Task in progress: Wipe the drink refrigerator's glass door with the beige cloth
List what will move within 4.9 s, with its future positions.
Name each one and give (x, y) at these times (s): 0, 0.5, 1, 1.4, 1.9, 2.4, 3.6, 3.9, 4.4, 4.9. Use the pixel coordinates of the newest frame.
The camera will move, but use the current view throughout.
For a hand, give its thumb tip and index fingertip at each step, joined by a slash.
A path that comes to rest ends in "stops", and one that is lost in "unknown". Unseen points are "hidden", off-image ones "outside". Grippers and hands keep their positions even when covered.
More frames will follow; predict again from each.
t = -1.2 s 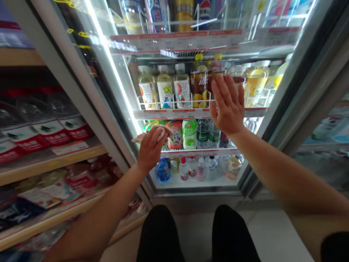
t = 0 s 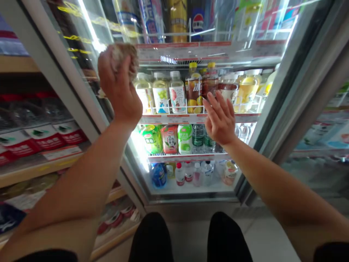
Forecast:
beige cloth: (120, 61) (139, 52) (190, 81) (206, 53) (165, 60) (184, 71) (265, 75) (236, 61) (184, 25) outside
left hand: (129, 84)/(134, 65) (154, 66)/(157, 44) (179, 81)/(182, 52) (136, 82)/(127, 52) (137, 82)/(129, 51) (137, 81)/(129, 51) (143, 85)/(129, 51) (138, 82)/(130, 52) (136, 84)/(130, 51) (135, 82)/(128, 49)
right hand: (210, 118)/(201, 100) (212, 116)/(202, 101) (198, 94)/(185, 75) (201, 76)/(196, 55) (176, 75)/(155, 57) (195, 77)/(180, 68) (267, 84)/(261, 63) (242, 73)/(232, 50) (194, 46)/(173, 23) (152, 24)/outside

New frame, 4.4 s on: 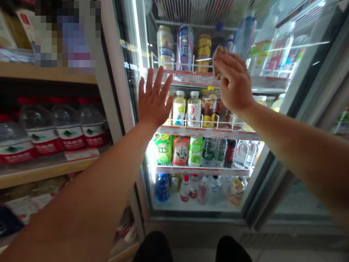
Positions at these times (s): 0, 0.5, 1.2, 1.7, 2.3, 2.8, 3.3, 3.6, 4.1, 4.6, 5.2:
beige cloth: (219, 63) (197, 39) (197, 61) (229, 71) (250, 104) (260, 110) (227, 102) (201, 93) (176, 90) (171, 114) (168, 102)
left hand: (171, 99)/(173, 75) (172, 97)/(174, 74) (171, 97)/(173, 75) (171, 98)/(171, 76) (171, 98)/(171, 75) (170, 99)/(170, 76) (170, 98)/(170, 75) (173, 98)/(169, 76) (182, 115)/(187, 103) (173, 118)/(174, 115) (169, 112)/(169, 102)
right hand: (223, 76)/(211, 60) (196, 59)/(186, 39) (206, 77)/(192, 65) (228, 88)/(216, 75) (259, 112)/(248, 101) (260, 126)/(255, 114) (230, 118)/(218, 104) (206, 110)/(192, 94) (186, 108)/(183, 76) (217, 125)/(216, 107) (218, 125)/(217, 106)

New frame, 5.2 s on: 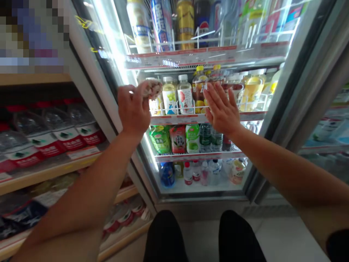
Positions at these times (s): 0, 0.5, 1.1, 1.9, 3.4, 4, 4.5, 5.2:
beige cloth: (148, 91) (155, 98) (176, 113) (185, 114) (172, 96) (178, 138) (164, 128) (161, 135)
left hand: (151, 102)/(151, 91) (155, 106)/(161, 93) (169, 113)/(177, 100) (174, 111)/(186, 101) (170, 113)/(180, 98) (176, 139)/(188, 138) (163, 132)/(172, 128) (159, 142)/(168, 137)

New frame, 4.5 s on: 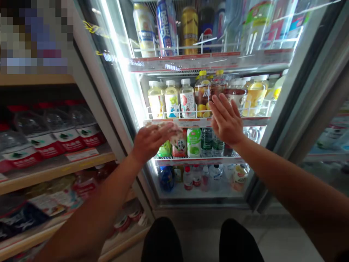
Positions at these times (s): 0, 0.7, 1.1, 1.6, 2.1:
beige cloth: (166, 132) (163, 138) (149, 123) (164, 120) (195, 118)
left hand: (165, 136)/(174, 132) (161, 146)/(170, 141) (149, 134)/(156, 125) (157, 126)/(166, 115) (191, 131)/(195, 109)
right hand: (215, 118)/(211, 101) (214, 119)/(210, 101) (215, 119)/(210, 102) (215, 120)/(210, 102) (200, 115)/(195, 92)

